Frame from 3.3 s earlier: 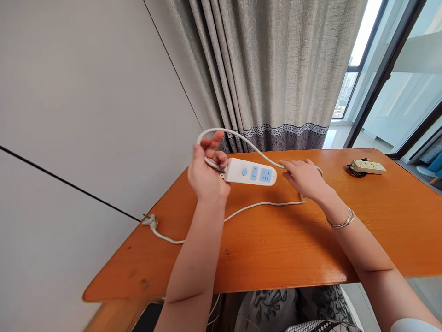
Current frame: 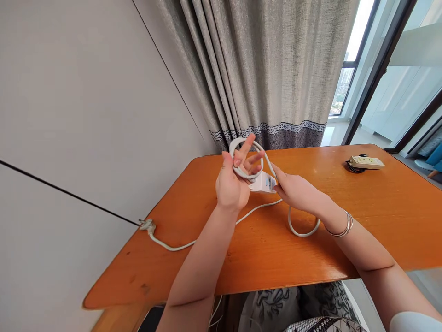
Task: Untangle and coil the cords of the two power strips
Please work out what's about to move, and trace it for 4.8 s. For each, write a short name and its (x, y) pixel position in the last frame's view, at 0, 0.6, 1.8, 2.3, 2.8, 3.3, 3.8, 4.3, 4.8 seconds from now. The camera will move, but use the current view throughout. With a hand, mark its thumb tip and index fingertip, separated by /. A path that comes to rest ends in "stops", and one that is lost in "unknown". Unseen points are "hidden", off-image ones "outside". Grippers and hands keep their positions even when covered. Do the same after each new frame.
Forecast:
white and blue power strip with cord: (263, 184) (244, 173) (277, 210) (282, 210) (286, 209) (286, 206) (288, 210) (290, 209) (288, 206)
left hand: (224, 142)/(237, 169) (204, 146)/(223, 166) (272, 162)/(264, 185) (257, 149)/(264, 183) (248, 150)/(257, 182) (262, 153)/(262, 181) (257, 154)/(259, 183) (259, 154)/(264, 187) (258, 155)/(263, 188)
right hand: (277, 186)/(269, 164) (281, 183)/(271, 166) (287, 160)/(275, 164) (284, 158)/(282, 167) (289, 155)/(290, 163) (290, 150)/(291, 161) (294, 149)/(288, 170) (299, 146)/(297, 176) (299, 150)/(295, 180)

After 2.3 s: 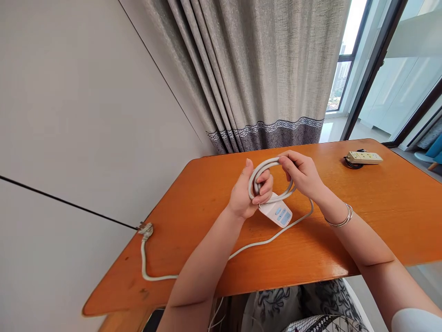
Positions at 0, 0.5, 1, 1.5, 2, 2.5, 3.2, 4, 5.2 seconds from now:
left hand: (249, 150)/(257, 183) (240, 150)/(250, 183) (254, 152)/(256, 182) (249, 154)/(252, 184) (251, 154)/(257, 187) stops
right hand: (277, 157)/(276, 167) (281, 154)/(283, 162) (283, 149)/(285, 160) (286, 147)/(282, 169) (290, 145)/(291, 175) (291, 149)/(289, 180) (291, 149)/(284, 175) (277, 159)/(277, 167) (279, 157)/(280, 166)

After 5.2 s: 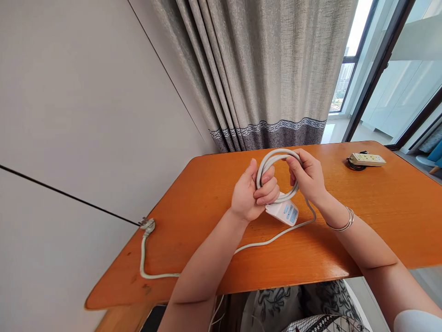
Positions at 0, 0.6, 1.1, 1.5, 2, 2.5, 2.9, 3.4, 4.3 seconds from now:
white and blue power strip with cord: (282, 210) (279, 205) (271, 195) (276, 200) (275, 196) (247, 177) (237, 174) (244, 173) (265, 212)
left hand: (256, 156)/(259, 183) (243, 156)/(246, 180) (231, 152)/(241, 181) (233, 151)/(237, 181) (224, 150)/(234, 179) (174, 148)/(205, 172) (165, 157)/(200, 169) (224, 151)/(239, 174) (269, 168)/(266, 195)
right hand: (285, 156)/(285, 165) (289, 154)/(276, 165) (280, 158)/(289, 176) (284, 158)/(276, 174) (281, 158)/(268, 173) (267, 191)/(263, 169) (265, 207)/(253, 180) (263, 219)/(248, 205) (281, 175)/(278, 166)

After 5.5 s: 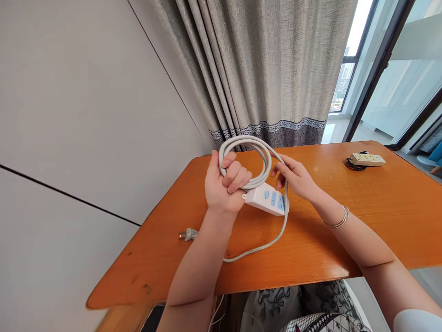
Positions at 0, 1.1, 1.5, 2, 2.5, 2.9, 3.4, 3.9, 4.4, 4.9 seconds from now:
white and blue power strip with cord: (266, 198) (243, 183) (249, 184) (244, 174) (268, 181) (274, 203) (279, 217) (272, 199) (247, 182) (250, 166)
left hand: (211, 150)/(222, 169) (167, 150)/(201, 168) (195, 152)/(228, 173) (222, 166)/(239, 177) (259, 166)/(263, 181) (276, 173)/(275, 196) (256, 154)/(262, 187) (213, 145)/(231, 173) (174, 150)/(208, 168) (250, 161)/(247, 174)
right hand: (273, 164)/(264, 156) (263, 201)/(250, 187) (268, 205)/(255, 193) (257, 241)/(256, 226) (270, 225)/(249, 198) (285, 177)/(282, 156) (287, 166)/(273, 170) (277, 161)/(268, 166) (278, 192)/(268, 171) (272, 206)/(257, 204)

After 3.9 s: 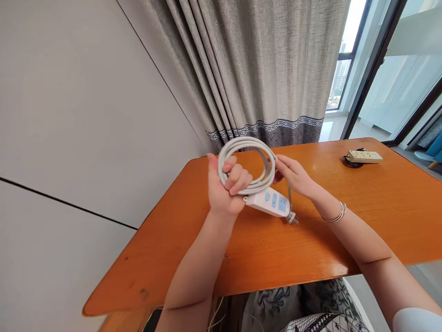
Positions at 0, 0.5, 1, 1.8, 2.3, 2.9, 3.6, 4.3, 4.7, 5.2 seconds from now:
white and blue power strip with cord: (267, 200) (242, 183) (244, 167) (276, 206) (272, 206) (271, 205) (293, 217) (293, 217) (276, 210) (287, 189)
left hand: (205, 147)/(224, 175) (165, 153)/(201, 171) (243, 162)/(242, 175) (255, 165)/(256, 183) (245, 147)/(251, 172) (266, 157)/(265, 161) (272, 179)/(270, 188) (266, 186)/(269, 195) (254, 184)/(257, 193) (281, 190)/(283, 192)
right hand: (272, 161)/(264, 166) (275, 192)/(265, 171) (268, 207)/(253, 205) (274, 163)/(277, 139) (279, 154)/(276, 162) (279, 150)/(282, 161) (282, 184)/(287, 193) (277, 205)/(281, 199) (286, 223)/(279, 207) (294, 174)/(293, 168)

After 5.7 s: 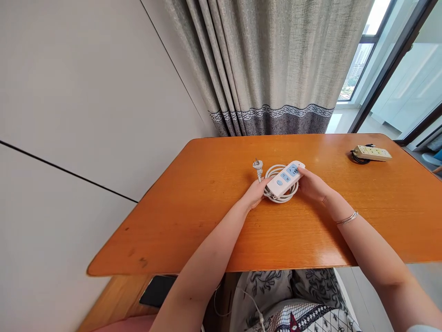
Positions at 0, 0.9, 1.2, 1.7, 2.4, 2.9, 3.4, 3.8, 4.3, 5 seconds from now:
left hand: (276, 176)/(275, 181) (271, 171)/(273, 179) (266, 168)/(273, 170) (277, 186)/(272, 171) (278, 187)/(262, 161) (275, 188)/(270, 166) (277, 187)/(271, 167) (265, 169)/(269, 166) (268, 170)/(268, 164) (267, 171)/(267, 163)

